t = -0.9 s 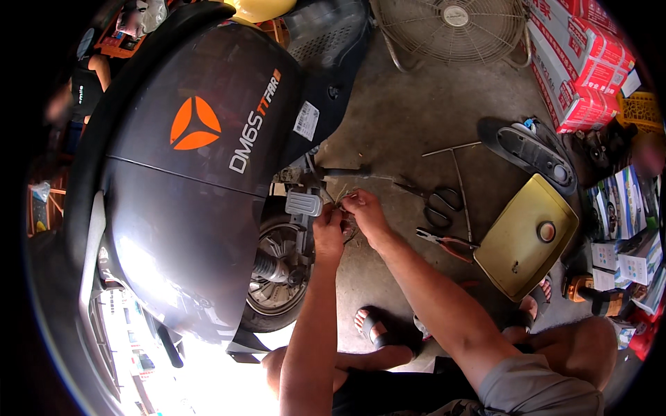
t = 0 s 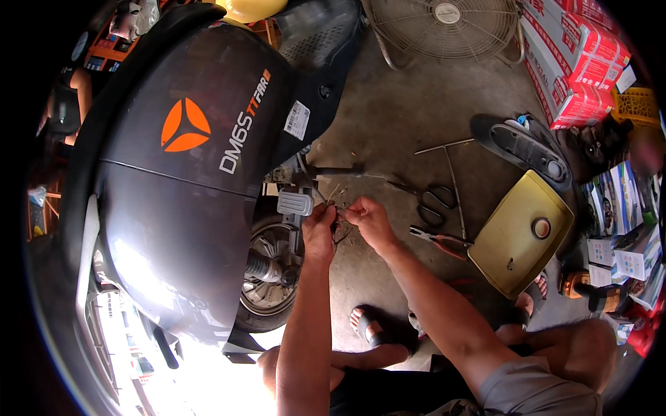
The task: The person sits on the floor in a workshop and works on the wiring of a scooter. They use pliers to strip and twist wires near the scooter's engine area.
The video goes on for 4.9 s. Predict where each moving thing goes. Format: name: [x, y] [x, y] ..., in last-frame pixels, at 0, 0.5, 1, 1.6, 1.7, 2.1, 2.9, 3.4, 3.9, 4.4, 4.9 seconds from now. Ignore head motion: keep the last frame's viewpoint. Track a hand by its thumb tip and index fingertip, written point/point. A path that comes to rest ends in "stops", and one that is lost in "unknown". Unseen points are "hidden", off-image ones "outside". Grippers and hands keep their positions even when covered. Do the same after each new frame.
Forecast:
thin black scooter wires: [337, 212] [336, 227] [340, 240] [342, 238] [343, 239] [341, 239] [341, 241] [341, 237] [346, 244] [347, 245] [331, 233]
left hand: [332, 207]/[334, 203] [330, 208]/[332, 204] [337, 240]/[334, 234] [337, 239]/[335, 239] [337, 238]/[335, 239] [338, 240]/[335, 237] [337, 243]/[336, 240] [340, 241]/[338, 238] [343, 239]/[341, 238] [339, 236]/[337, 233] [338, 235]/[337, 231]
right hand: [347, 212]/[350, 212] [348, 242]/[350, 249] [344, 241]/[344, 243] [346, 238]/[341, 238] [346, 238]/[340, 240] [345, 240]/[342, 236] [347, 239]/[345, 240] [347, 237]/[343, 235] [347, 243]/[341, 243] [350, 246]/[345, 248] [367, 234]/[365, 236]

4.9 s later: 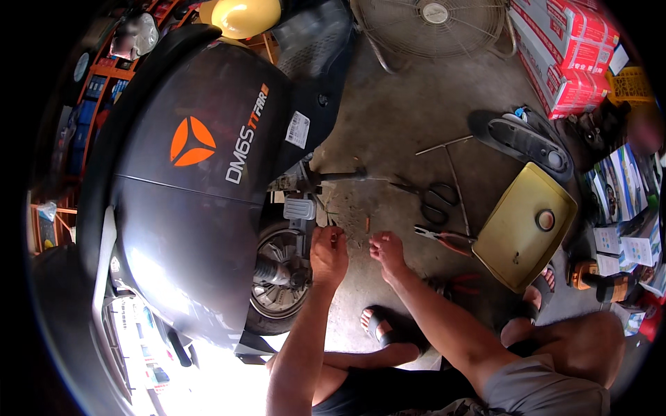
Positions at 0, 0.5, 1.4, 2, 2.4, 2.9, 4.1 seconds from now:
right hand: [372, 236]/[370, 237] [351, 229]/[352, 229] [351, 228]/[351, 227] [352, 226]/[352, 225] [352, 228]/[351, 226] [351, 233]/[347, 232] [349, 232]/[352, 238]

